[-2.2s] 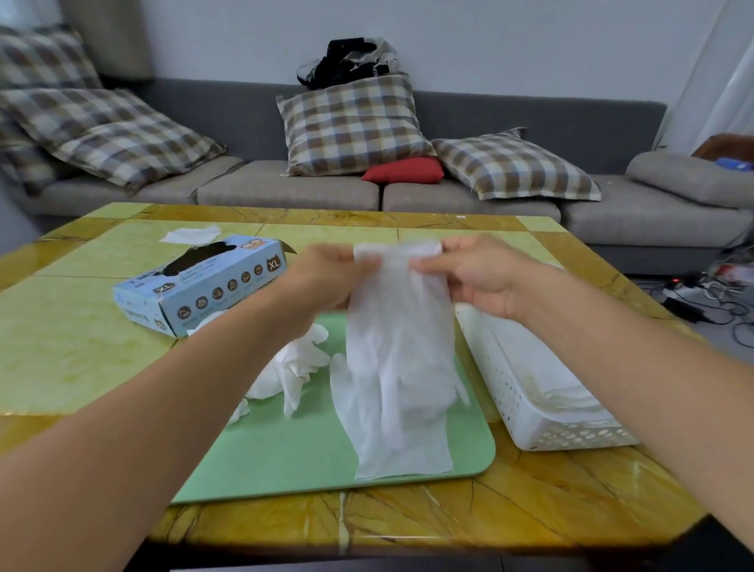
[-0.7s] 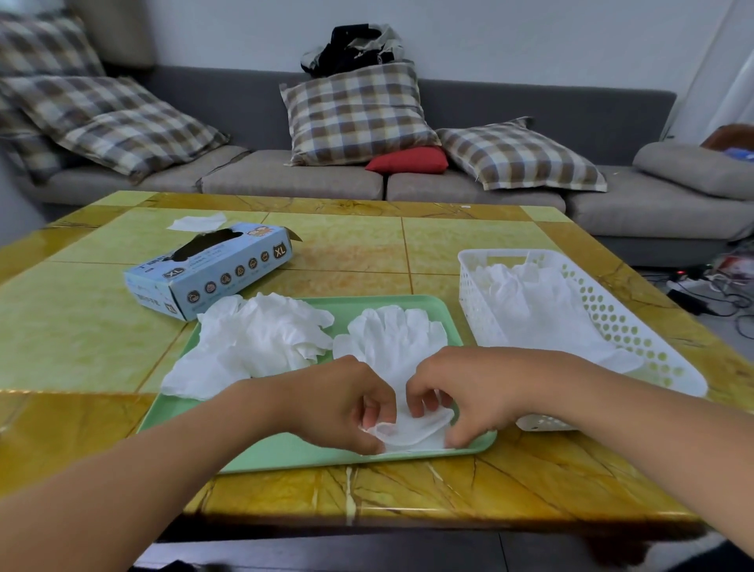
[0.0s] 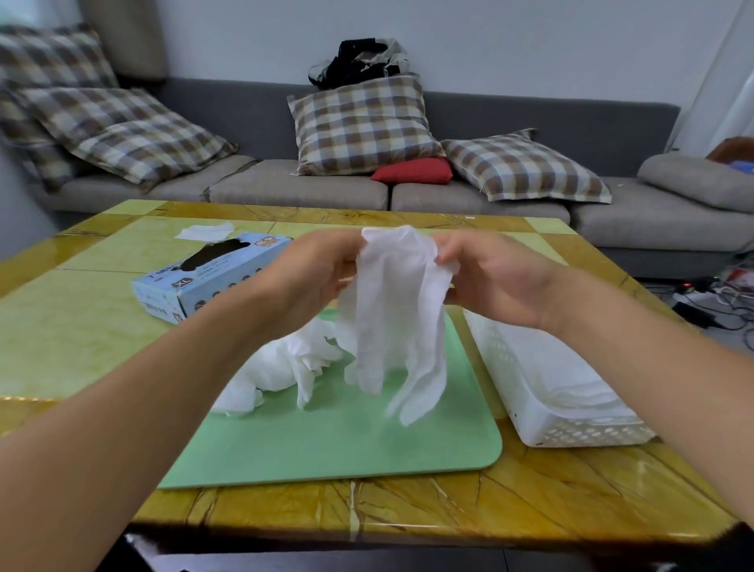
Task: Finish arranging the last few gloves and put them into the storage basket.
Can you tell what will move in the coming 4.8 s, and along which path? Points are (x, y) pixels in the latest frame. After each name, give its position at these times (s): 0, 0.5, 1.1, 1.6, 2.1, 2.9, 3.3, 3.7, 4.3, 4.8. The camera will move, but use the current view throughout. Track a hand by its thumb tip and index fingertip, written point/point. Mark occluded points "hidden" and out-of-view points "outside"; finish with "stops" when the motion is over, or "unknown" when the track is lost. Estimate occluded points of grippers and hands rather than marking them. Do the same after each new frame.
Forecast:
white disposable glove: (398, 313) (385, 278) (367, 279) (406, 279) (572, 240) (642, 242) (610, 177) (586, 286) (583, 341) (549, 350)
white disposable glove: (389, 316) (378, 285) (360, 287) (403, 287) (580, 249) (648, 251) (610, 184) (595, 290) (589, 347) (550, 356)
left hand: (375, 251)/(391, 264) (379, 222)/(387, 218) (361, 210)/(378, 226) (402, 191)/(414, 202) (540, 144)/(555, 143) (655, 147)/(642, 150) (612, 104)/(600, 103) (555, 315)/(557, 307) (561, 308)/(554, 300) (542, 376)/(510, 331)
right hand: (427, 265)/(404, 273) (410, 228)/(360, 254) (392, 298)/(383, 259) (441, 206)/(426, 199) (605, 152)/(574, 146) (746, 149)/(677, 142) (662, 98)/(650, 90) (610, 314)/(600, 307) (589, 322)/(576, 301) (559, 390)/(513, 294)

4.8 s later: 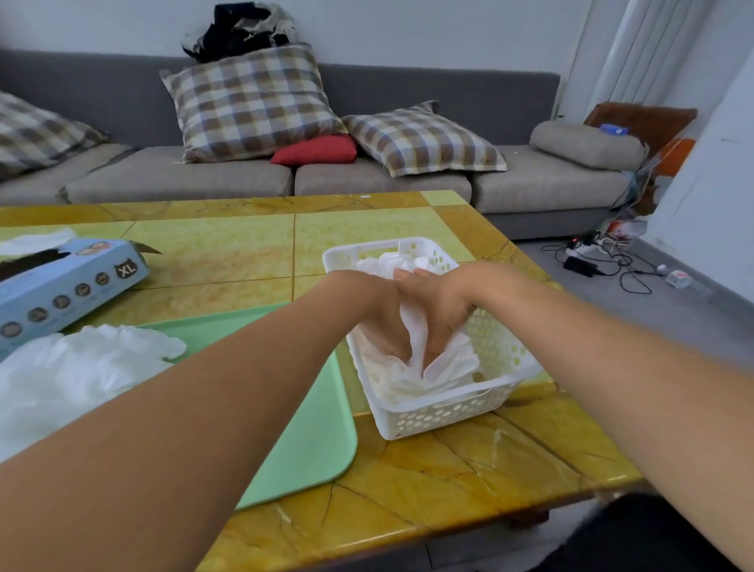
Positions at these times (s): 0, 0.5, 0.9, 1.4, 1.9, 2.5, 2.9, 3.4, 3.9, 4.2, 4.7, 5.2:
white disposable glove: (415, 330) (380, 315) stops
white disposable glove: hidden hidden hidden (95, 365) (60, 387) (98, 354) (196, 321) (214, 348) (249, 364) (195, 228) (232, 397) (256, 406)
left hand: (410, 358)/(386, 314) (382, 310)/(381, 278) (27, 390)/(58, 334) (109, 393)/(105, 336) (50, 453)/(88, 336) (107, 413)/(119, 327) (83, 366)/(96, 303) (210, 296)/(236, 286) (232, 303)/(242, 306) (174, 218)/(177, 209) (205, 483)/(232, 457) (238, 448)/(233, 379)
right hand: (424, 371)/(384, 275) (410, 343)/(375, 269) (60, 427)/(62, 390) (86, 392)/(93, 350) (77, 405)/(131, 405) (124, 283)/(118, 310) (203, 228)/(170, 272) (257, 274)/(248, 283) (261, 292)/(258, 300) (228, 198)/(221, 189) (275, 476)/(275, 460) (237, 394)/(237, 322)

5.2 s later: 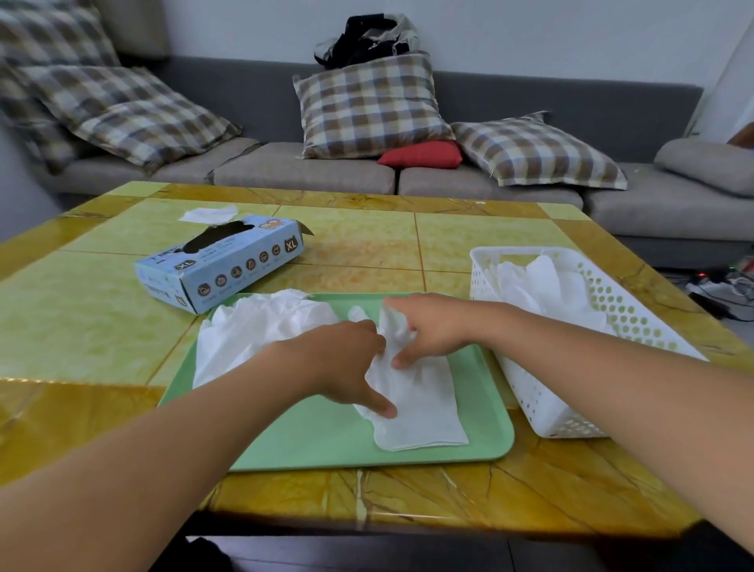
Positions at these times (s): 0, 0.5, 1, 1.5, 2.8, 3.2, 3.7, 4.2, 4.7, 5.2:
white disposable glove: (410, 380) (398, 378) (405, 396) stops
white disposable glove: hidden hidden (237, 340) (275, 330) (407, 322) (416, 340) (399, 254) (408, 330) (405, 348) (406, 374)
left hand: (397, 413)/(381, 353) (373, 336)/(372, 303) (227, 393)/(259, 307) (239, 390)/(264, 282) (405, 252)/(395, 253) (391, 266)/(388, 275) (382, 270)/(378, 272) (385, 373)/(385, 369) (397, 419)/(393, 416) (385, 378)/(379, 372)
right hand: (391, 366)/(385, 304) (400, 384)/(389, 336) (239, 374)/(230, 355) (315, 321)/(310, 341) (416, 271)/(395, 266) (420, 279)/(405, 291) (413, 271)/(412, 268) (438, 359)/(433, 359) (444, 387)/(428, 392) (440, 409)/(428, 388)

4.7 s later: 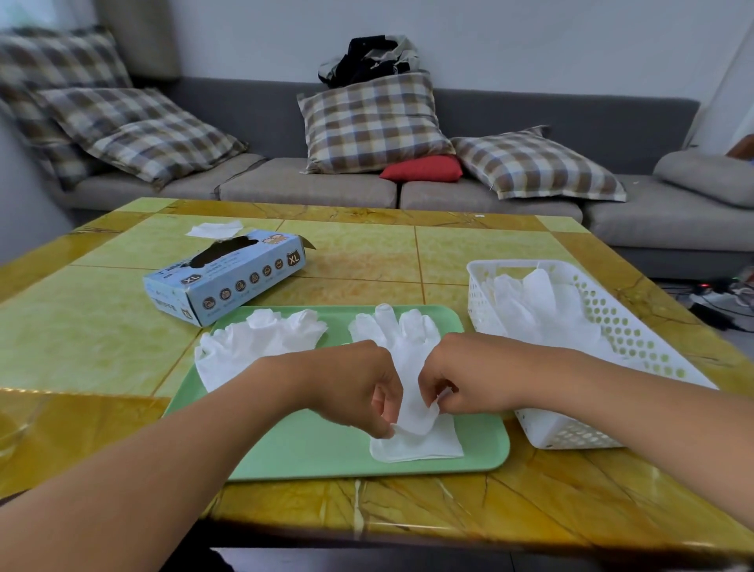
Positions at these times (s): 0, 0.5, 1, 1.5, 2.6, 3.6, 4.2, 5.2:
white disposable glove: (412, 439) (412, 439) (412, 439) (412, 439) (426, 303) (591, 263) (585, 347) hidden
white disposable glove: (403, 360) (403, 385) (404, 371) (400, 381) (425, 292) (578, 261) (548, 320) (548, 320)
left hand: (394, 430)/(391, 427) (382, 389)/(377, 384) (400, 449)/(395, 434) (374, 420)/(378, 423) (437, 208)/(446, 224) (572, 286)/(578, 276) (561, 308)/(545, 298) (254, 302)/(267, 290)
right hand: (441, 398)/(425, 404) (435, 420)/(424, 399) (436, 440)/(436, 433) (424, 448)/(420, 431) (468, 234)/(441, 242) (602, 286)/(602, 275) (598, 340)/(564, 296) (282, 347)/(272, 299)

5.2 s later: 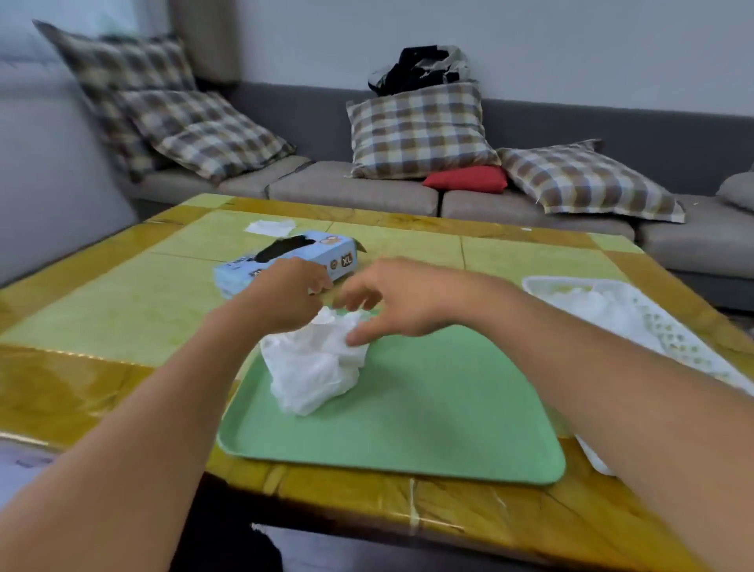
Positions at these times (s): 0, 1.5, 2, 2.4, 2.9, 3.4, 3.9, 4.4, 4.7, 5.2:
white disposable glove: hidden (342, 353) (360, 352) (365, 355) (455, 320) (449, 323) (478, 323) (441, 322) (455, 260) (445, 394)
crumpled bunch of white gloves: (312, 360) (332, 328) (351, 333) (303, 342) (308, 348) stops
left hand: (316, 298)/(327, 288) (345, 286)/(357, 319) (363, 339)/(360, 306) (303, 313)/(310, 299) (326, 313)/(312, 294) (447, 337)/(451, 308) (466, 289)/(469, 302) (437, 295)/(433, 280) (439, 296)/(445, 254) (424, 438)/(448, 437)
right hand: (349, 343)/(338, 297) (351, 341)/(349, 342) (364, 344)/(354, 339) (376, 340)/(361, 349) (452, 278)/(438, 298) (475, 308)/(468, 257) (490, 260)/(459, 275) (470, 287)/(466, 262) (484, 286)/(482, 230) (487, 460)/(466, 446)

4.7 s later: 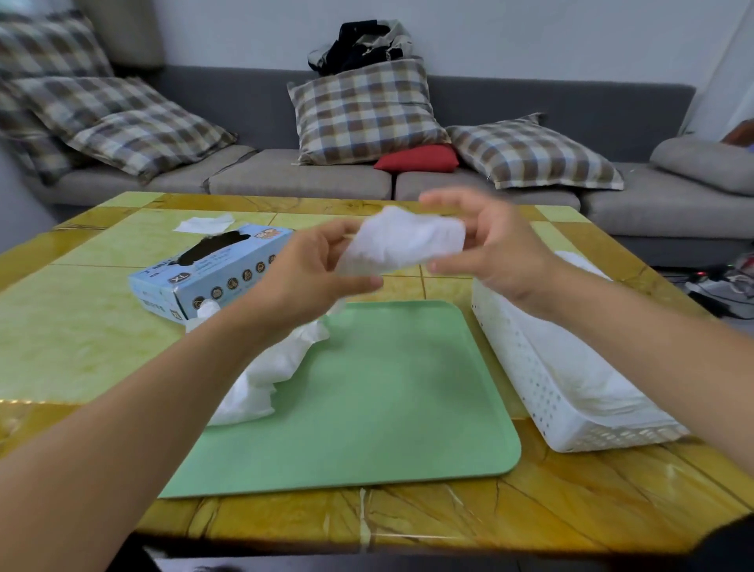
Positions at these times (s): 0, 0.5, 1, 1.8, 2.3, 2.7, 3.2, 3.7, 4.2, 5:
white disposable glove: (395, 245) (398, 392) (398, 392) (398, 392) (398, 392) (402, 390) (375, 428) stops
white disposable glove: hidden hidden hidden (311, 308) (408, 253) (442, 259) (435, 283) (398, 341) (400, 311) (370, 329)
left hand: (381, 287)/(383, 239) (376, 445)/(401, 440) (242, 308)/(241, 304) (260, 391)/(260, 305) (275, 367)/(236, 295) (375, 390)/(363, 350) (353, 311)/(340, 288) (394, 297)/(404, 284) (382, 270)/(385, 268) (360, 277)/(378, 259)
right hand: (429, 271)/(421, 210) (444, 460)/(422, 447) (274, 393)/(272, 359) (342, 290)/(318, 299) (403, 226)/(391, 223) (443, 219)/(455, 223) (431, 237)/(434, 250) (416, 232)/(385, 278) (424, 256)/(407, 221) (389, 279)/(374, 285)

